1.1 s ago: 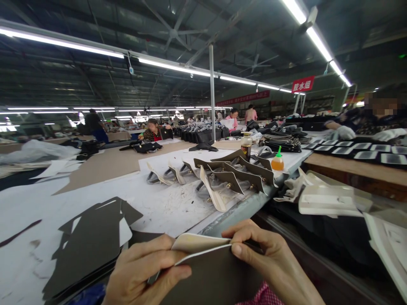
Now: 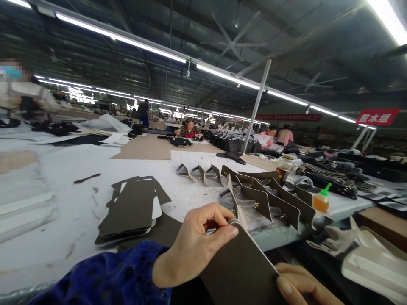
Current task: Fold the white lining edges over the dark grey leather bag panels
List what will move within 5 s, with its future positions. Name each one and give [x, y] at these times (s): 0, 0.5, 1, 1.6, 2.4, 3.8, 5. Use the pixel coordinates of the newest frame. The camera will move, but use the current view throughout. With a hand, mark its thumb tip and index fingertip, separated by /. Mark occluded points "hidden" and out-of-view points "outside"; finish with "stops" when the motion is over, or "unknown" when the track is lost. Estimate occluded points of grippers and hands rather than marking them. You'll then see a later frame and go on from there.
dark grey leather panel: [240, 273] [235, 273] [238, 273] [249, 287] [253, 279] [254, 284] [263, 285]
cream lining panel: [249, 237] [244, 237] [248, 234] [251, 245] [253, 258] [286, 247] [298, 247]
left hand: [236, 227]/[226, 235] [233, 226]/[223, 235] [229, 220]/[216, 221] [238, 230]/[243, 243] [236, 248]/[239, 261] [235, 243]/[241, 243] [235, 245]/[242, 250]

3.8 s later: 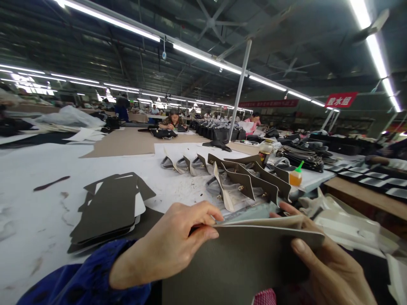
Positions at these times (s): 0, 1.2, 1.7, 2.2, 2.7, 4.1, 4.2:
dark grey leather panel: [235, 261] [244, 260] [240, 264] [240, 267] [256, 267] outside outside
cream lining panel: [264, 222] [274, 220] [262, 219] [252, 224] [262, 227] [292, 256] [290, 255]
left hand: [217, 227]/[222, 226] [218, 229]/[224, 232] [227, 237]/[232, 229] [231, 237]/[244, 240] [234, 246]/[251, 240] [282, 260]/[274, 286] [280, 260]/[271, 285]
right hand: [286, 231]/[281, 211] [281, 230]/[280, 230] [269, 228]/[267, 228] [261, 244]/[261, 244] [283, 237]/[284, 256] [300, 264]/[311, 293] [292, 261]/[307, 287]

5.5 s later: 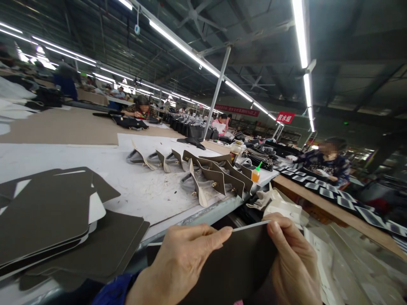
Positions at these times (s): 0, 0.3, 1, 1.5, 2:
dark grey leather panel: [237, 264] [234, 264] [215, 216] [210, 214] [230, 242]
cream lining panel: [248, 225] [239, 228] hidden hidden hidden
left hand: [219, 242]/[236, 229] [219, 242]/[227, 239] [194, 211]/[197, 206] [191, 212]/[196, 206] [209, 232]/[215, 231]
right hand: [269, 219]/[267, 227] [262, 223]/[263, 220] [222, 235]/[234, 217] [215, 231]/[229, 214] [236, 238]/[244, 223]

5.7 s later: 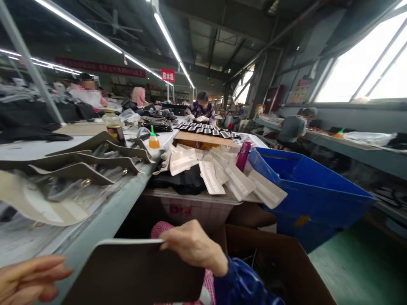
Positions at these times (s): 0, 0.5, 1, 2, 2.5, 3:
dark grey leather panel: hidden hidden hidden [33, 263] [39, 275] [47, 290]
cream lining panel: [38, 203] [38, 203] [38, 203] [38, 203] [8, 208] outside

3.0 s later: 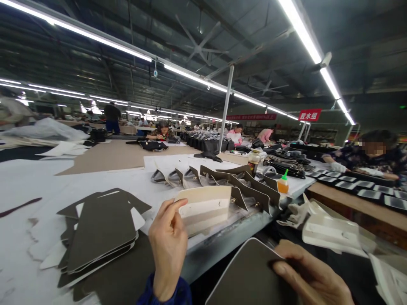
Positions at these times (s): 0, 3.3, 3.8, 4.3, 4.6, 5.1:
dark grey leather panel: [254, 278] [232, 277] [238, 283] [242, 283] [242, 295] [241, 284]
cream lining panel: [205, 209] [235, 238] [237, 245] [238, 251] [239, 264] [237, 255]
left hand: [174, 210]/[187, 201] [213, 234]/[215, 254] [216, 235]/[218, 236] [229, 245]/[238, 253] [231, 258]/[244, 260] [224, 251]/[235, 255]

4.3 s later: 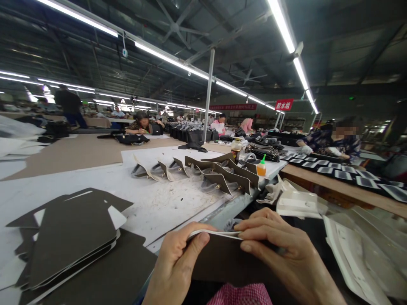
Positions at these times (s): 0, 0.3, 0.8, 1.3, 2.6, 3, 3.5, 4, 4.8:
dark grey leather panel: [223, 258] [222, 269] [222, 260] [222, 259] [228, 278] [246, 282] [234, 268] [222, 252] [245, 263]
cream lining panel: [219, 231] [220, 243] [219, 235] [227, 233] [227, 258] [239, 247] [267, 204] [231, 209] [254, 218]
left hand: [210, 227]/[220, 233] [212, 239]/[224, 239] [206, 233]/[217, 236] [195, 230]/[205, 227] [197, 261]/[208, 259] [222, 263]/[237, 255] [218, 233]/[233, 228] [204, 226]/[214, 228] [216, 263]/[222, 244]
right hand: [239, 237]/[238, 246] [241, 252]/[246, 262] [245, 242]/[238, 249] [251, 245]/[250, 247] [247, 233]/[257, 247] [251, 237]/[264, 250] [233, 234]/[237, 238] [246, 235]/[242, 222] [266, 227]/[266, 231]

